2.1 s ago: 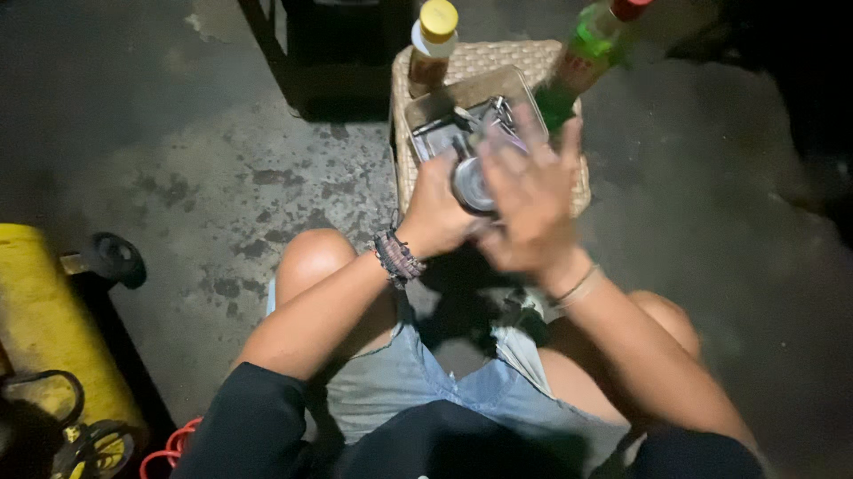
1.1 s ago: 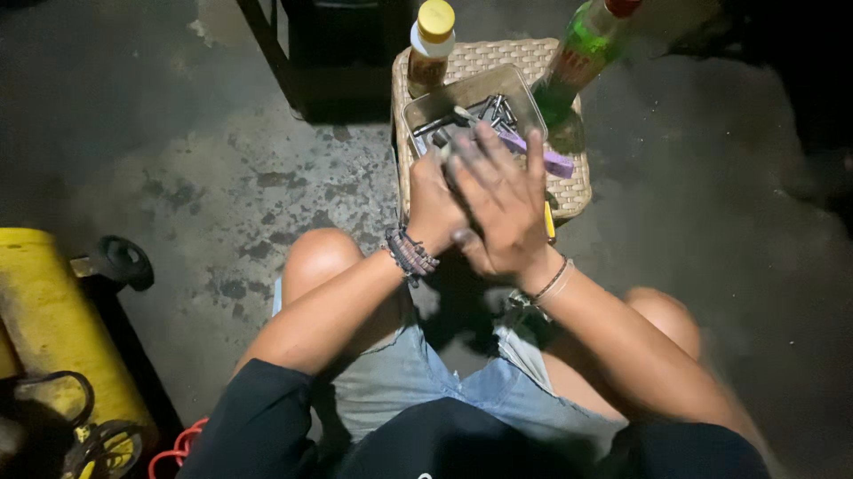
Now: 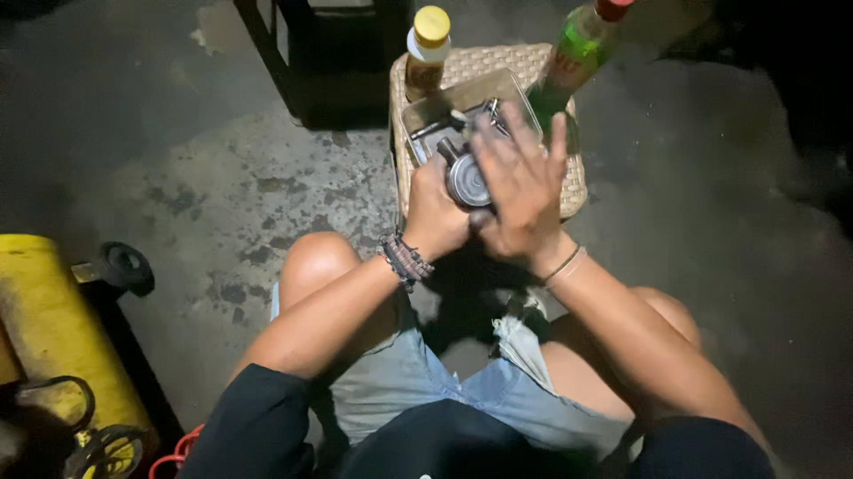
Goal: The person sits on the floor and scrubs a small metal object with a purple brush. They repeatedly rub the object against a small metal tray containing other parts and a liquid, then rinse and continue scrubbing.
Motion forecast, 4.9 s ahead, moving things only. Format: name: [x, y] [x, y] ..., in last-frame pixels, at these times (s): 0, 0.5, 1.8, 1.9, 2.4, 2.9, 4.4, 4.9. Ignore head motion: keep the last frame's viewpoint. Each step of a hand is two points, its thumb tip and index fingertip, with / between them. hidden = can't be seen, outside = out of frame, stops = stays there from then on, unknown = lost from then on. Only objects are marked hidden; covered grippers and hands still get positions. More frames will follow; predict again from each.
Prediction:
left hand: [503, 191]/[482, 157] [496, 185]/[477, 158] [510, 200]/[492, 165] [507, 203]/[489, 166] [500, 199]/[485, 170] [497, 189]/[482, 168] [493, 205]/[483, 182] [500, 213]/[484, 182]
right hand: [467, 221]/[470, 134] [463, 217]/[459, 127] [472, 230]/[445, 162] [483, 214]/[459, 142] [467, 228]/[451, 156] [468, 224]/[458, 146] [482, 230]/[460, 156] [459, 244]/[443, 166]

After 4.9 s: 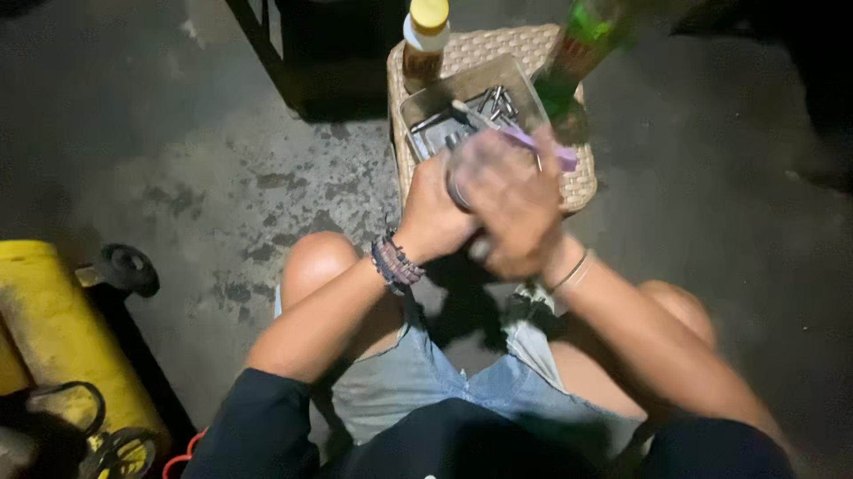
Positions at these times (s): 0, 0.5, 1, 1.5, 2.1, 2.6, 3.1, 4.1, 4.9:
round silver metal part with a short side pipe: [465, 180] [465, 172] [458, 179] [493, 189] [479, 190] [464, 181] [481, 169] [453, 159] [457, 161]
left hand: [508, 211]/[491, 178] [507, 204]/[491, 181] [506, 190]/[484, 160] [507, 216]/[501, 164] [527, 217]/[507, 165] [473, 178]/[475, 149] [477, 151]/[478, 134] [476, 168]/[462, 137] [484, 163]/[476, 126]
right hand: [465, 246]/[447, 164] [467, 253]/[447, 172] [461, 265]/[436, 192] [505, 221]/[486, 149] [485, 237]/[473, 149] [452, 244]/[481, 127] [465, 200]/[522, 95] [449, 236]/[463, 125] [457, 234]/[464, 124]

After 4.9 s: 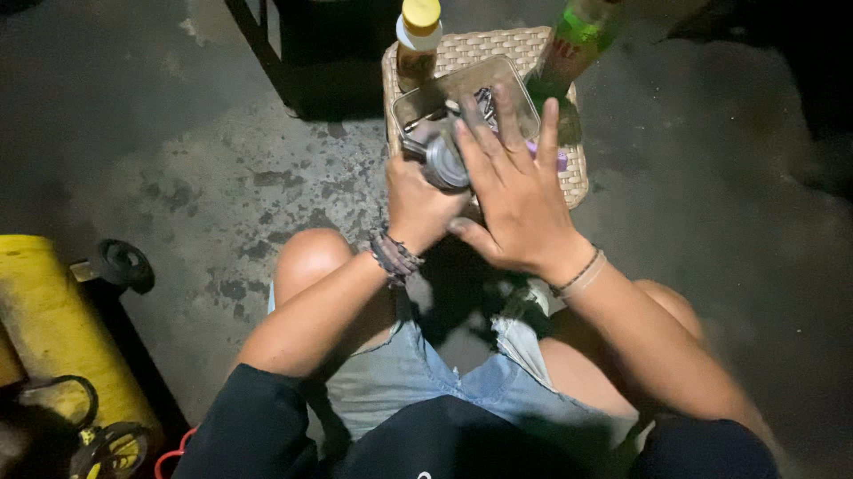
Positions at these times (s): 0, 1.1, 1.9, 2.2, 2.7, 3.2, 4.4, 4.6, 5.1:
left hand: [473, 162]/[465, 125] [474, 163]/[461, 133] [465, 150]/[452, 130] [474, 156]/[462, 147] [477, 167]/[466, 158] [472, 185]/[470, 189] [481, 183]/[476, 156] [484, 191]/[480, 176] [469, 183]/[470, 177]
right hand: [445, 232]/[453, 123] [458, 229]/[463, 122] [455, 223]/[454, 121] [457, 215]/[452, 120] [457, 229]/[449, 129] [446, 235]/[439, 139] [456, 228]/[454, 125] [443, 248]/[431, 143] [446, 266]/[432, 157]

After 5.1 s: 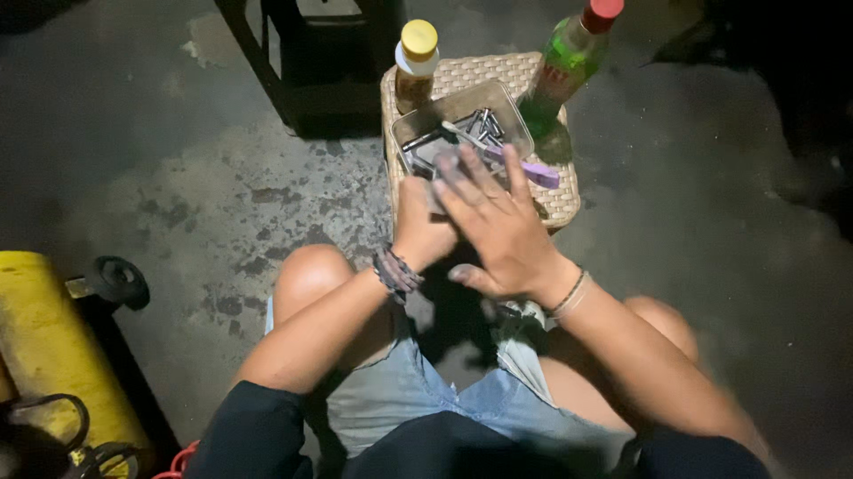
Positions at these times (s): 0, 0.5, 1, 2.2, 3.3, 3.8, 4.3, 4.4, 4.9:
left hand: [465, 205]/[466, 199] [486, 198]/[475, 175] [479, 205]/[474, 182] [465, 217]/[466, 194] [477, 194]/[471, 179] [471, 198]/[458, 168] [473, 220]/[471, 206] [482, 198]/[474, 181] [476, 214]/[472, 197]
right hand: [444, 284]/[430, 181] [458, 258]/[444, 160] [454, 240]/[442, 145] [450, 255]/[439, 157] [454, 293]/[434, 195] [466, 258]/[457, 159] [447, 261]/[431, 170] [457, 269]/[441, 178] [459, 253]/[442, 161]

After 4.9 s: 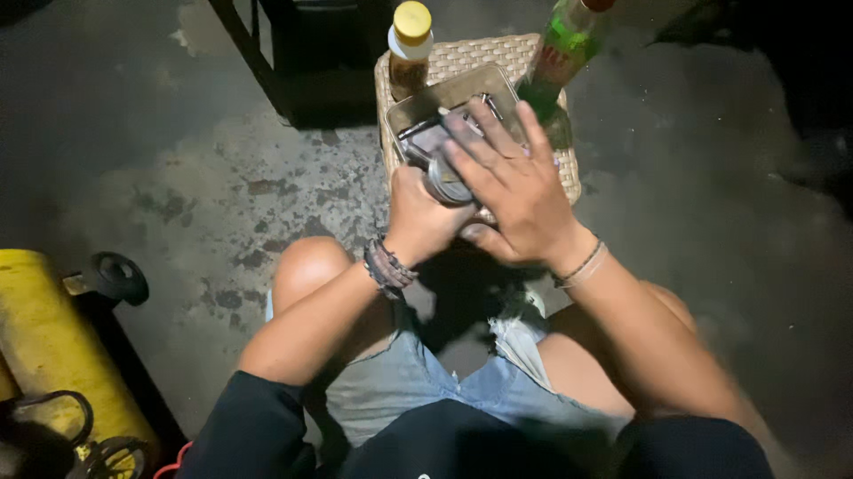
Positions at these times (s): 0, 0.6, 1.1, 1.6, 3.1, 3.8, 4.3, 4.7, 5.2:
left hand: [475, 199]/[471, 181] [487, 188]/[471, 166] [490, 197]/[490, 167] [482, 190]/[480, 164] [480, 195]/[472, 166] [475, 209]/[473, 185] [482, 208]/[477, 181] [475, 185]/[464, 153] [476, 178]/[465, 147]
right hand: [458, 240]/[438, 144] [462, 245]/[447, 146] [454, 247]/[431, 151] [460, 256]/[448, 155] [453, 271]/[435, 175] [455, 241]/[434, 144] [461, 254]/[436, 166] [473, 250]/[449, 165] [460, 237]/[448, 151]

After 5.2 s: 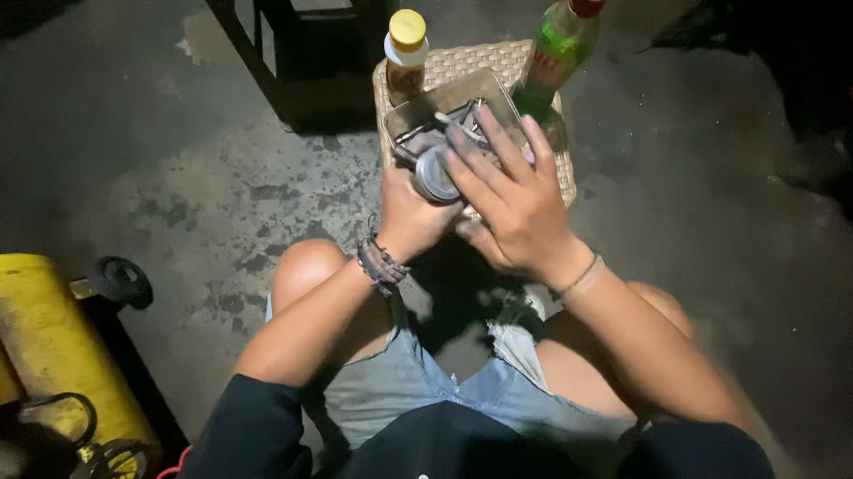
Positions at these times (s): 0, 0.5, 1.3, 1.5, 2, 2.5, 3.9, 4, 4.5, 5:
round silver metal part with a short side pipe: [437, 174] [439, 174] [437, 174] [418, 158] [431, 164] [427, 168] [425, 161] [434, 174] [428, 166] [436, 167]
left hand: [471, 180]/[459, 150] [471, 181]/[461, 158] [469, 179]/[453, 154] [452, 153]/[420, 143] [463, 169]/[444, 143] [458, 180]/[449, 159] [454, 163]/[446, 147] [469, 194]/[460, 180] [449, 164]/[443, 146] [471, 172]/[448, 144]
right hand: [453, 236]/[441, 153] [436, 225]/[435, 137] [431, 233]/[425, 144] [425, 260]/[423, 167] [444, 229]/[440, 141] [423, 223]/[412, 136] [442, 254]/[425, 168] [433, 235]/[415, 153] [442, 254]/[429, 165] [454, 225]/[450, 135]

